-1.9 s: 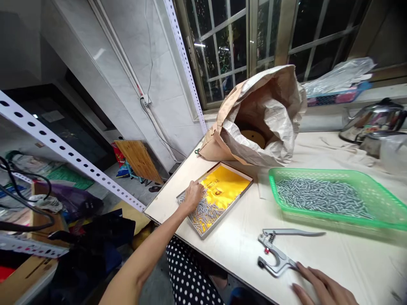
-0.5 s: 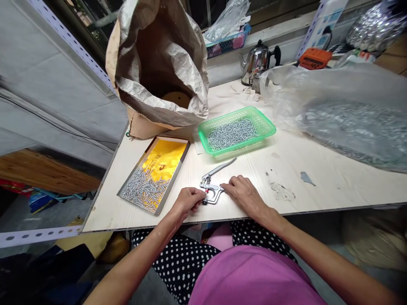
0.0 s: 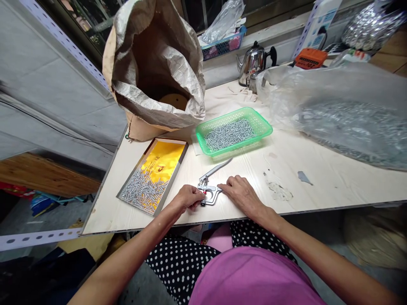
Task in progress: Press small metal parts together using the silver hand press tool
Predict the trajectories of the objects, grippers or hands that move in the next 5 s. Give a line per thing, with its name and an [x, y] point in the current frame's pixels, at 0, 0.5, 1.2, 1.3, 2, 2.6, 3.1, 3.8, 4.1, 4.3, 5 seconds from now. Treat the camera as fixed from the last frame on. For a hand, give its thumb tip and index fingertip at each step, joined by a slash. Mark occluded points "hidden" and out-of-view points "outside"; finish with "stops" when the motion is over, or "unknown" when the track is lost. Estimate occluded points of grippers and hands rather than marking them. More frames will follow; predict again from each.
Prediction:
silver hand press tool: [213, 186] [213, 188] [213, 190] [212, 189] [213, 198] [214, 199] [214, 200] [215, 201] [221, 201] [225, 200] [219, 198]
small metal pin: [204, 197] [204, 200] [205, 203] [205, 202] [206, 211] [206, 212] [207, 213] hidden hidden hidden hidden
left hand: [208, 196]/[201, 201] [206, 199]/[199, 205] [207, 202]/[204, 207] [207, 202]/[203, 208] [210, 212]/[204, 216] [209, 214]/[203, 218] [208, 213]/[204, 219] [210, 207]/[207, 201] [224, 206]/[221, 186] [227, 206]/[222, 185] [223, 198]/[218, 183]
right hand: [225, 190]/[220, 188] [225, 190]/[219, 188] [226, 191]/[219, 188] [226, 191]/[218, 187] [228, 199]/[218, 194] [230, 204]/[221, 201] [226, 205]/[215, 176] [226, 201]/[226, 192] [230, 205]/[223, 186] [233, 206]/[226, 188] [228, 199]/[220, 185]

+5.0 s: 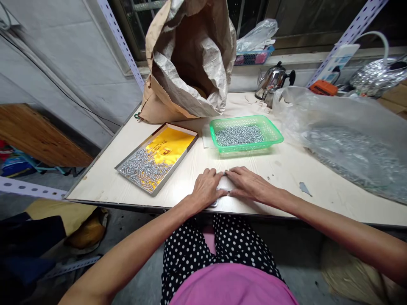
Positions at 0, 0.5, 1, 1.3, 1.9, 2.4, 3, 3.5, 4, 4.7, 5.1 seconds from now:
silver hand press tool: [224, 188] [209, 173] [228, 176] [229, 179] [223, 182] stops
left hand: [226, 189]/[224, 174] [185, 180]/[189, 173] [196, 184]/[197, 178] [205, 169]/[206, 171] [164, 147]/[164, 150] [150, 143]/[152, 145] [158, 146]/[160, 148] [195, 184]/[196, 186] [189, 186]/[192, 188] [215, 190]/[208, 195] [215, 193]/[207, 199]
right hand: [231, 191]/[226, 176] [217, 180]/[214, 175] [235, 182]/[233, 183] [234, 183]/[234, 184] [232, 189]/[228, 186] unknown

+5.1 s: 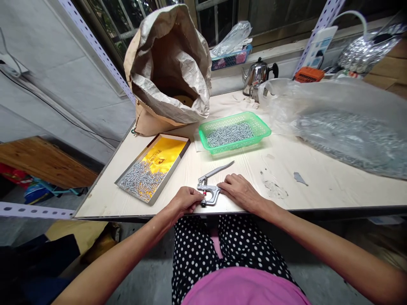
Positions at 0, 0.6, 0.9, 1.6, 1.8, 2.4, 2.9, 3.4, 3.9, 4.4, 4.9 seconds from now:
silver hand press tool: [213, 186] [213, 189] [214, 191] [216, 191] [216, 190] [217, 193] [218, 192] [216, 191] [218, 191] [218, 192] [224, 189]
left hand: [207, 196]/[199, 202] [209, 200]/[206, 204] [209, 202]/[205, 206] [207, 202]/[206, 207] [205, 202]/[205, 207] [209, 204]/[205, 207] [212, 205]/[205, 205] [209, 204]/[205, 205] [208, 202]/[205, 205] [218, 199]/[216, 185] [222, 197]/[221, 184]
right hand: [220, 190]/[220, 188] [222, 192]/[222, 191] [222, 179]/[214, 170] [224, 171]/[224, 173] [225, 172]/[225, 174] [230, 175]/[227, 175] [231, 172]/[229, 174] [223, 179]/[222, 171] [227, 198]/[220, 173] [223, 196]/[216, 173] [229, 196]/[229, 185]

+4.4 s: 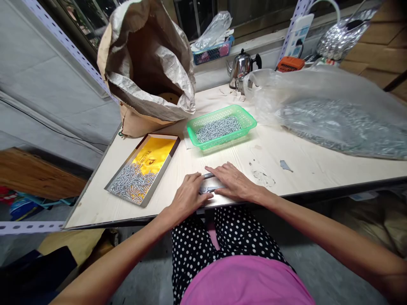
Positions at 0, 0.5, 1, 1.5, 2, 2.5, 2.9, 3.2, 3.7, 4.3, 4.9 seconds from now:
silver hand press tool: [209, 187] [214, 183] [209, 183] [195, 189] [190, 190] [193, 190] [193, 190] [194, 191] [191, 189] [188, 177] [191, 185]
left hand: [209, 194]/[207, 181] [213, 192]/[212, 179] [209, 187]/[206, 181] [231, 209]/[226, 192] [231, 213]/[223, 194] [232, 216]/[222, 187] [232, 212]/[224, 184] [225, 208]/[224, 185] [218, 199]/[223, 193] [184, 191]/[186, 187] [179, 190]/[180, 191]
right hand: [214, 190]/[206, 169] [220, 189]/[219, 179] [214, 184]/[215, 180] [210, 168]/[211, 168] [184, 201]/[186, 202] [165, 145]/[163, 144] [151, 157]/[151, 158] [135, 169]/[136, 171] [133, 166]/[130, 164] [183, 185]/[180, 185] [197, 196]/[191, 189]

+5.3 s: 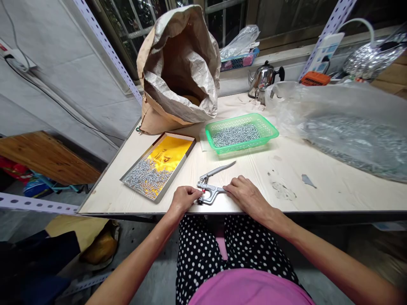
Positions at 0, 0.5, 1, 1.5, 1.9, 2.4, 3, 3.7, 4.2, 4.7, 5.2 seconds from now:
silver hand press tool: [213, 186] [213, 188] [214, 190] [214, 191] [214, 191] [214, 191] [224, 192] [223, 186] [207, 188] [205, 193] [213, 190]
small metal pin: [202, 195] [204, 199] [205, 202] [205, 202] [205, 203] [204, 203] hidden hidden hidden hidden hidden
left hand: [204, 191]/[200, 197] [208, 198]/[199, 204] [211, 201]/[200, 208] [211, 201]/[201, 209] [210, 201]/[202, 207] [209, 200]/[201, 208] [223, 198]/[225, 178] [226, 188]/[221, 185] [240, 210]/[236, 194] [245, 214]/[237, 195] [247, 245]/[248, 240]
right hand: [228, 191]/[225, 192] [229, 191]/[227, 192] [227, 198]/[219, 170] [226, 196]/[223, 177] [227, 197]/[222, 183] [227, 196]/[223, 180] [230, 200]/[224, 173] [229, 187]/[231, 185] [229, 171]/[229, 172] [199, 192]/[199, 191] [221, 200]/[223, 195]

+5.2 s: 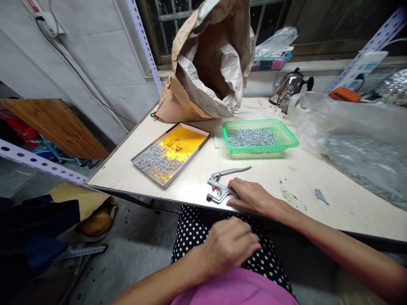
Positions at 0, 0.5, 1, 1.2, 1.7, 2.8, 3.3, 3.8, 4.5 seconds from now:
silver hand press tool: [223, 186] [241, 177] [247, 182] [233, 186] [219, 185] [218, 182] [218, 184] [219, 187] [218, 188]
small metal pin: hidden [218, 192] [237, 137] hidden hidden hidden hidden hidden hidden
small metal pin: hidden hidden hidden hidden hidden [208, 184] [208, 189] [208, 195] [206, 197]
left hand: [257, 245]/[257, 240] [215, 192]/[219, 187] [234, 148]/[236, 144] [225, 120]/[229, 112] [173, 154]/[171, 158] [208, 182]/[205, 188] [210, 186]/[205, 192] [211, 194]/[206, 199] [210, 195]/[203, 200]
right hand: [230, 198]/[232, 193] [248, 187]/[244, 186] [254, 190]/[254, 190] [238, 193]/[240, 193] [227, 191]/[227, 192] [225, 189]/[224, 187] [225, 190]/[225, 188] [228, 194]/[227, 178] [230, 194]/[226, 173]

